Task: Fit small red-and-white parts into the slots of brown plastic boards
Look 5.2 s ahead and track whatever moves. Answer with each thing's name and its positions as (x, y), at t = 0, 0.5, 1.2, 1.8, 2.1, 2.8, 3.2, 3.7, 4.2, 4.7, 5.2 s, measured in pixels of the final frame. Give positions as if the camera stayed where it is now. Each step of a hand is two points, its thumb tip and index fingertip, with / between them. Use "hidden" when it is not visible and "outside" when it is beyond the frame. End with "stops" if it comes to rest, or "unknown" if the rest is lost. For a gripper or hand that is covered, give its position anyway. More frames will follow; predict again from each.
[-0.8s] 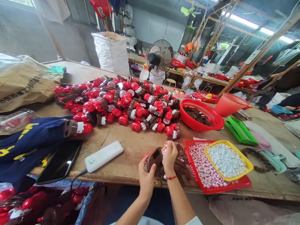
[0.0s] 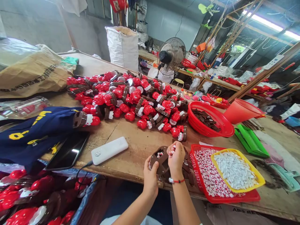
red-and-white toy with brown slotted base: (159, 159) (158, 157) (157, 158) (156, 158) (157, 162) (156, 162) (157, 166) (158, 170) (156, 172) (150, 166) (150, 167)
handful of small red-and-white parts: (172, 150) (170, 153) (168, 154) (197, 154) hidden hidden hidden hidden hidden hidden hidden
small white plastic stick: hidden hidden hidden hidden hidden hidden (216, 158) (173, 159) (158, 162) hidden hidden
left hand: (157, 160)/(153, 156) (156, 159)/(150, 155) (155, 159)/(149, 155) (150, 159)/(146, 155) (152, 163)/(148, 158) (152, 163)/(147, 157) (152, 166)/(148, 160) (152, 171)/(150, 162) (152, 170)/(151, 163) (145, 167)/(144, 161) (144, 167)/(143, 161)
right hand: (176, 142)/(175, 147) (175, 146)/(172, 151) (174, 146)/(171, 151) (194, 149)/(192, 154) (197, 155)/(198, 152) (218, 156)/(217, 154) (218, 155)/(219, 157) (181, 154)/(177, 156) (161, 160)/(159, 160) (174, 156)/(172, 156) (170, 159)/(168, 158)

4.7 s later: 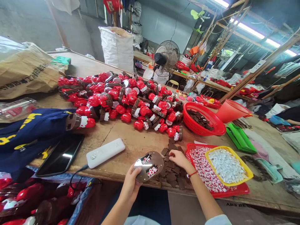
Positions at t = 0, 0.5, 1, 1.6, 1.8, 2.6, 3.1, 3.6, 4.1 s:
red-and-white toy with brown slotted base: (148, 166) (148, 168) (155, 173) (152, 178) (152, 181) (150, 179) (136, 169) (145, 168) (150, 172)
small brown slot cover: hidden (166, 152) (165, 154) (150, 169) (150, 171) (151, 170) hidden hidden hidden
small brown slot cover: hidden hidden hidden hidden hidden hidden (157, 160) (168, 156) (156, 175)
left hand: (143, 167)/(142, 162) (142, 168)/(141, 162) (149, 172)/(147, 165) (148, 174)/(145, 170) (147, 174)/(145, 173) (144, 172)/(143, 169) (130, 166)/(130, 163) (140, 169)/(139, 165) (146, 172)/(143, 168)
right hand: (171, 156)/(169, 156) (167, 159)/(165, 158) (170, 157)/(167, 156) (156, 166)/(151, 166) (156, 167)/(151, 168) (155, 162)/(153, 162) (159, 162)/(159, 159) (170, 152)/(170, 155) (160, 166)/(162, 169)

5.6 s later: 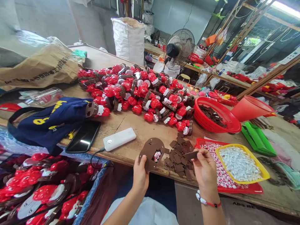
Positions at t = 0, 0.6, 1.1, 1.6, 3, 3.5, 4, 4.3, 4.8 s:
red-and-white toy with brown slotted base: (151, 154) (158, 154) (158, 154) (164, 153) (164, 160) (165, 159) (166, 160) (166, 161) (168, 163)
small brown slot cover: (191, 156) (181, 153) (166, 160) (166, 160) (166, 161) (170, 162) (174, 165) (172, 165) (173, 167)
left hand: (150, 155)/(147, 154) (154, 153)/(150, 152) (154, 153)/(151, 152) (161, 153)/(156, 151) (162, 158)/(159, 157) (162, 157)/(159, 157) (162, 158)/(160, 157) stops
right hand: (196, 153)/(198, 153) (185, 151)/(187, 151) (170, 157)/(167, 158) (167, 157)/(167, 163) (168, 155)/(162, 152) (170, 161)/(172, 155) (173, 164)/(174, 163) (175, 159)/(176, 161) (176, 162)/(176, 157)

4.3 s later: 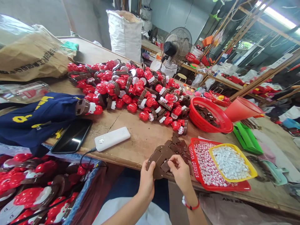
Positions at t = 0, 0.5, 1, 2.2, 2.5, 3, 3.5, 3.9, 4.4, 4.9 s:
red-and-white toy with brown slotted base: (160, 162) (162, 164) (155, 186) hidden hidden hidden hidden hidden hidden hidden
red-and-white toy with brown slotted base: (147, 116) (147, 116) (147, 116) (147, 116) (147, 116) (144, 115) (152, 148) (153, 153) (164, 161) (164, 161)
handful of small red-and-white parts: hidden hidden hidden hidden hidden hidden hidden (202, 146) (174, 147) (173, 146)
left hand: (156, 160)/(154, 159) (157, 161)/(155, 160) (144, 188)/(143, 183) (98, 194)/(102, 189) (155, 125)/(158, 116) (153, 122)/(153, 119) (145, 149)/(143, 150) (148, 153)/(144, 146) (165, 166)/(160, 152) (164, 166)/(161, 151)
right hand: (169, 160)/(170, 161) (170, 163)/(170, 158) (165, 181)/(166, 169) (159, 183)/(155, 176) (169, 182)/(163, 175) (202, 154)/(199, 152) (194, 147)/(189, 143) (199, 139)/(199, 144) (176, 138)/(173, 141) (174, 139)/(172, 143)

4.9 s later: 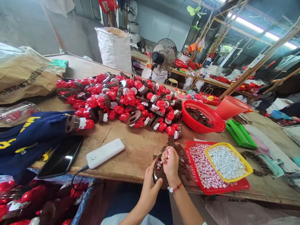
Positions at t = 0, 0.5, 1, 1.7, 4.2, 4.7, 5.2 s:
red-and-white toy with brown slotted base: (160, 171) (148, 170) (155, 171) (157, 172) hidden hidden (154, 170)
handful of small red-and-white parts: (168, 154) (177, 162) (175, 165) (169, 167) hidden hidden hidden
left hand: (161, 177)/(156, 161) (142, 177)/(141, 162) (150, 178)/(146, 164) (154, 179)/(148, 166) unknown
right hand: (168, 147)/(167, 151) (179, 154)/(176, 158) (178, 157)/(174, 162) (175, 158)/(169, 164) (208, 150)/(205, 148) (211, 149)/(207, 149) (169, 163)/(164, 166)

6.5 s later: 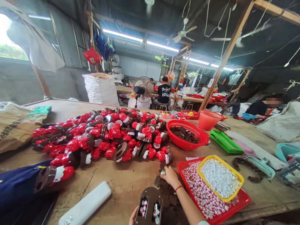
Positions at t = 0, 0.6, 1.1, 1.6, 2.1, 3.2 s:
red-and-white toy with brown slotted base: hidden hidden (151, 214) (153, 218) (154, 224) (150, 219)
small brown slot cover: hidden hidden (160, 182) (166, 183) (150, 215) (144, 205)
right hand: (163, 175)/(164, 170) (163, 179)/(160, 180) (161, 188)/(158, 183) (165, 184)/(165, 178) (153, 210)/(150, 208) (143, 196)/(143, 197)

